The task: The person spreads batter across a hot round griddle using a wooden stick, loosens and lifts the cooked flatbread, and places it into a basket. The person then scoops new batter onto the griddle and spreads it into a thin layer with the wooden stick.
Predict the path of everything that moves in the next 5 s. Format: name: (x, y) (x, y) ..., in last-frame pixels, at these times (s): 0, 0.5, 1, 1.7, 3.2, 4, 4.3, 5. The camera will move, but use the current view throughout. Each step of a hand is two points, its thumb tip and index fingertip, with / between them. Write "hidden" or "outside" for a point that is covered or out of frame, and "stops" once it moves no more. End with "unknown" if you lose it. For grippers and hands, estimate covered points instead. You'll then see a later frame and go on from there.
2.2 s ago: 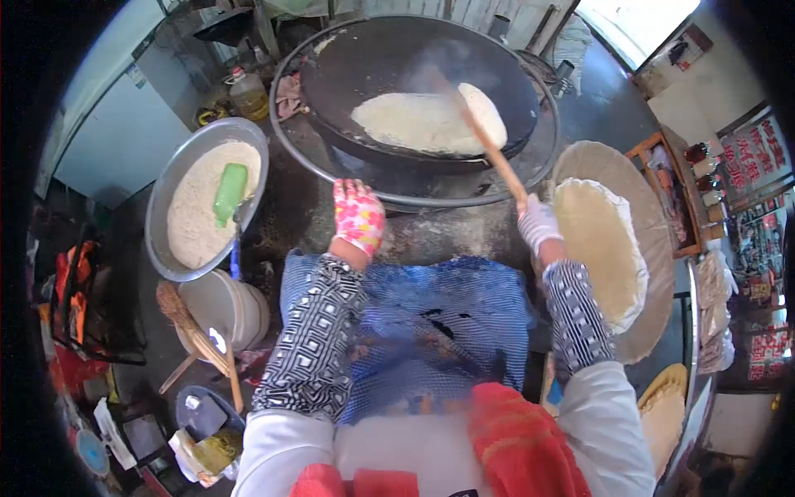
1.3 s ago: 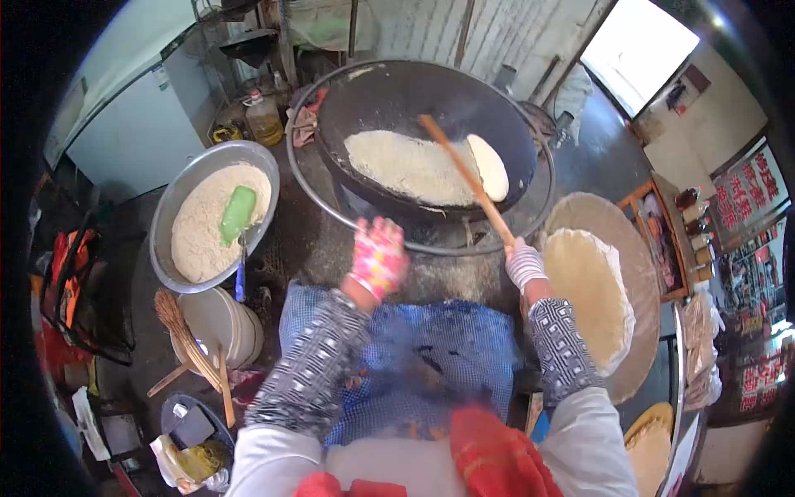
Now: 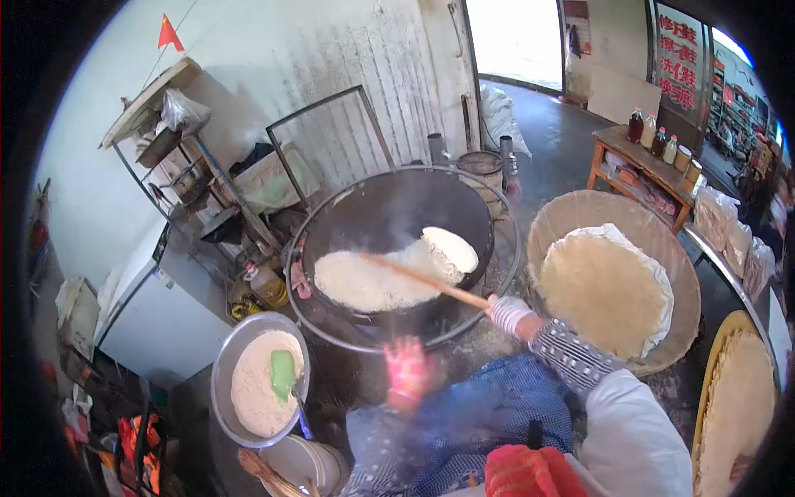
long flat wooden stick: (429, 281) (446, 250) (425, 277) (439, 261) (437, 249) (451, 252) (452, 264) (478, 264)
round black griddle with metal ring: (400, 246) (391, 254) (382, 264) (389, 253) (378, 268) (374, 273) (382, 264) (405, 247)
left hand: (429, 361)/(411, 340) (414, 362)/(398, 347) (384, 359)/(370, 345) (412, 361)/(402, 347) (385, 359)/(373, 348) (433, 358)/(422, 342) (421, 364)/(405, 347) (388, 365)/(369, 349)
right hand: (490, 301)/(499, 300) (496, 284)/(505, 286) (495, 294)/(503, 292) (492, 295)/(499, 294) (496, 284)/(504, 281) (501, 285)/(509, 283) (501, 301)/(509, 297) (516, 298)/(523, 298)

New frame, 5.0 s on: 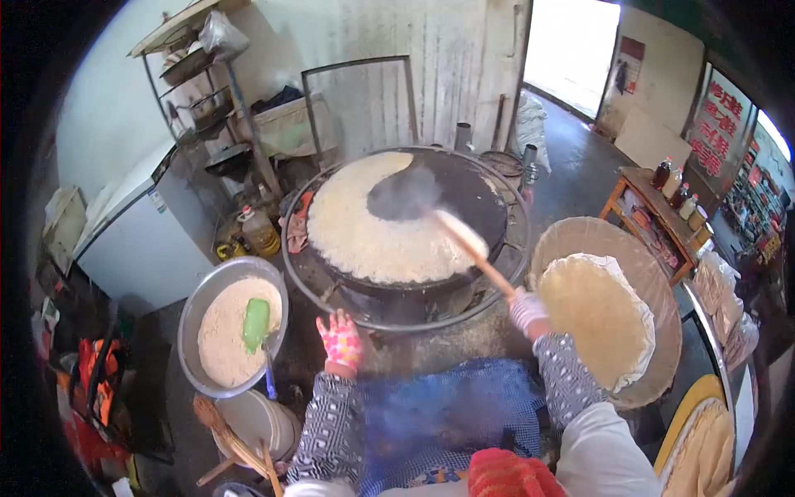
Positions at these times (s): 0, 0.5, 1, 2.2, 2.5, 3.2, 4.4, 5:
long flat wooden stick: (476, 256) (416, 260) (458, 232) (453, 235) (453, 242) (459, 235) (440, 257) (426, 262)
round black griddle with metal ring: (407, 221) (382, 234) (406, 216) (381, 241) (379, 243) (378, 237) (400, 225) (394, 227)
lump of pale dough: (463, 234) (447, 238) (462, 227) (458, 231) (454, 234) (461, 229) (454, 238) (452, 239)
left hand: (359, 336)/(345, 315) (403, 344)/(396, 324) (376, 341)/(365, 319) (371, 339)/(361, 318) (360, 335)/(347, 313) (400, 339)/(395, 318) (405, 340)/(393, 314) (376, 334)/(364, 315)
right hand: (506, 300)/(513, 302) (482, 296)/(490, 296) (490, 284)/(493, 288) (490, 282)/(498, 283) (495, 293)/(503, 294) (495, 283)/(504, 285) (487, 300)/(494, 300) (485, 298)/(492, 298)

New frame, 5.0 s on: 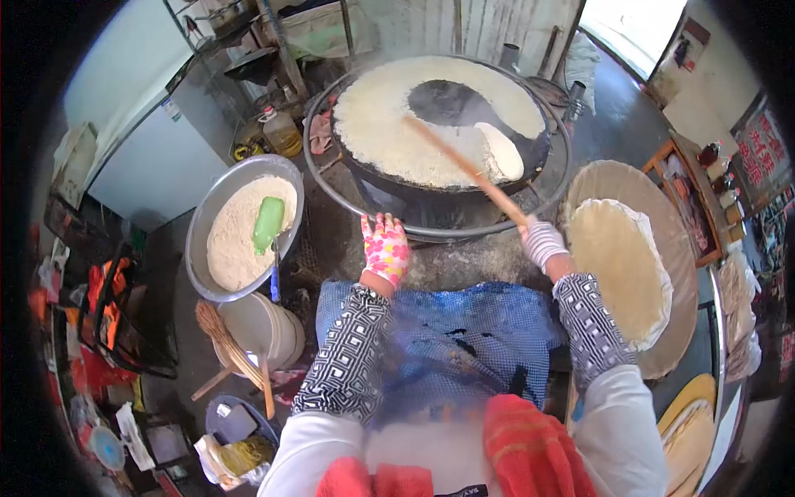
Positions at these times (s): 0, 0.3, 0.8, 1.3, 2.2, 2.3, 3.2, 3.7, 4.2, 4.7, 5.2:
long flat wooden stick: (470, 169) (475, 163) (498, 150) (456, 169) (479, 222) (483, 193) (453, 150) (474, 144) (453, 142) (471, 138) (483, 139)
round black griddle with metal ring: (440, 127) (436, 126) (428, 129) (430, 129) (446, 124) (445, 122) (432, 120) (447, 119) (415, 108) (415, 124) (413, 131)
lump of pale dough: (502, 150) (502, 151) (507, 154) (494, 154) (463, 159) (461, 154) (459, 130) (463, 119) (438, 114) (458, 116) (460, 112)
left hand: (406, 240)/(394, 218) (383, 233)/(373, 213) (435, 250)/(429, 227) (399, 236)/(391, 220) (424, 252)/(415, 224) (427, 251)/(420, 224) (417, 244)/(404, 222) (368, 238)/(360, 212) (383, 238)/(375, 210) (374, 226)/(359, 206) (386, 238)/(374, 214)
right hand: (528, 220)/(535, 222) (532, 218)/(540, 219) (531, 208)/(539, 213) (520, 223)/(529, 225) (542, 284)/(550, 283) (542, 258)/(550, 257) (513, 204)/(523, 206) (513, 200)/(519, 206) (501, 187)/(511, 191) (524, 200)/(533, 201) (528, 196)/(535, 199)

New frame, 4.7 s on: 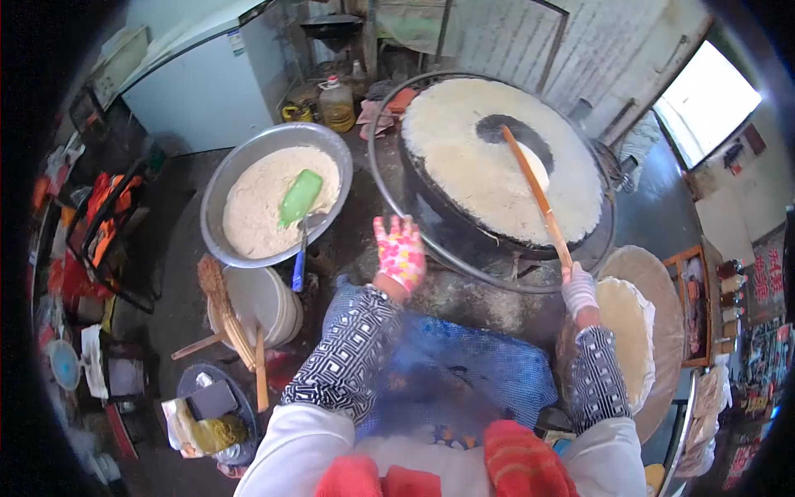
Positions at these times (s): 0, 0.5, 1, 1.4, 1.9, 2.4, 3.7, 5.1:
long flat wooden stick: (539, 194) (547, 198) (547, 201) (550, 197) (553, 201) (542, 199) (562, 205) (562, 230)
round black griddle with metal ring: (499, 165) (495, 170) (492, 165) (494, 165) (496, 164) (497, 166) (509, 168) (522, 170)
lump of pale dough: (534, 168) (530, 165) (518, 159) (529, 160) (533, 159) (532, 160) (562, 171) (602, 196)
left hand: (423, 250)/(414, 224) (431, 265)/(426, 237) (455, 260)/(454, 243) (457, 285)/(458, 260) (406, 237)/(399, 212) (459, 281)/(456, 259) (427, 263)/(420, 234) (464, 286)/(466, 264)
right hand: (566, 271)/(572, 274) (569, 267)/(574, 271) (571, 270)/(575, 274) (573, 267)/(578, 272) (574, 275)/(579, 278) (577, 270)/(583, 275) (582, 270)/(586, 275) (577, 299)/(582, 302)

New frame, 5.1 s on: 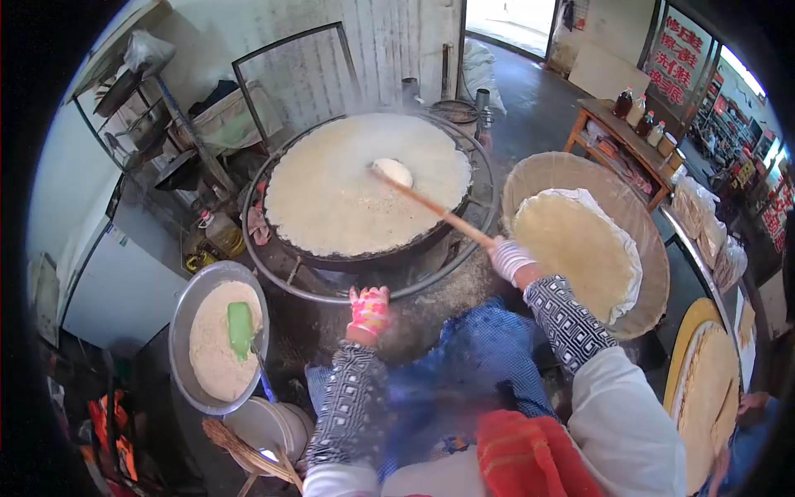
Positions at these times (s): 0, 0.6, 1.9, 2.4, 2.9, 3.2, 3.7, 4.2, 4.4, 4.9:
long flat wooden stick: (432, 206) (422, 192) (421, 213) (402, 217) (382, 225) (372, 242) (425, 209) (419, 184) (385, 204) (461, 171)
metal ladle with blue handle: (261, 367) hidden (258, 352) (252, 380) (291, 215) (341, 203) (266, 266) (260, 361) (259, 354) (258, 341)
lump of pale dough: (393, 173) (421, 137) (325, 135) (325, 135) (323, 150) (335, 159) (251, 220) (247, 332) (253, 325) (255, 316)
left hand: (391, 310)/(379, 293) (293, 302)/(291, 301) (291, 353)/(278, 340) (271, 405)/(266, 405) (306, 263)/(293, 248) (355, 245)/(337, 223) (260, 301)/(264, 306) (267, 376)/(266, 378) (269, 377)/(266, 375) (269, 350)/(250, 327)
right hand: (488, 248)/(497, 246) (466, 224)/(479, 241) (429, 255)/(432, 244) (418, 256)/(412, 247) (405, 270)/(397, 263) (389, 287)/(384, 279) (443, 252)/(439, 243) (472, 230)/(464, 214) (418, 252)/(411, 238) (465, 228)/(462, 220)

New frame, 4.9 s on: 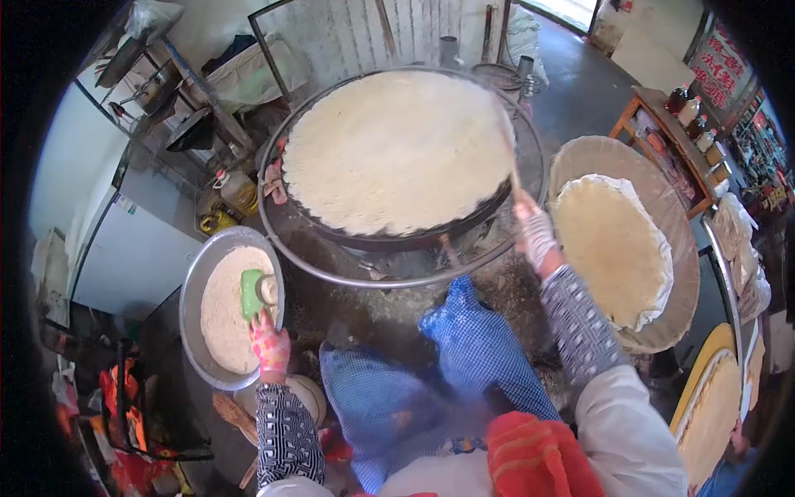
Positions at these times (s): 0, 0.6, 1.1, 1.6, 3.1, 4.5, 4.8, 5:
long flat wooden stick: (509, 149) (479, 167) (360, 199) (473, 162) (490, 107) (299, 299) (283, 436) (263, 474)
round black griddle with metal ring: (399, 157) (396, 156) (392, 160) (388, 162) (397, 165) (360, 174) (323, 237) (323, 237)
left hand: (281, 330)/(261, 306) (282, 260)/(281, 236) (381, 290)/(375, 285) (370, 288)/(364, 281) (288, 254)/(287, 256) (368, 270)/(365, 272) (471, 417)/(465, 403) outside
right hand: (508, 216)/(505, 205) (498, 230)/(496, 213) (416, 266)/(411, 245) (500, 223)/(497, 202) (524, 146)/(518, 134) (431, 346)/(419, 322) (356, 418)/(340, 400) (295, 479)/(279, 464)

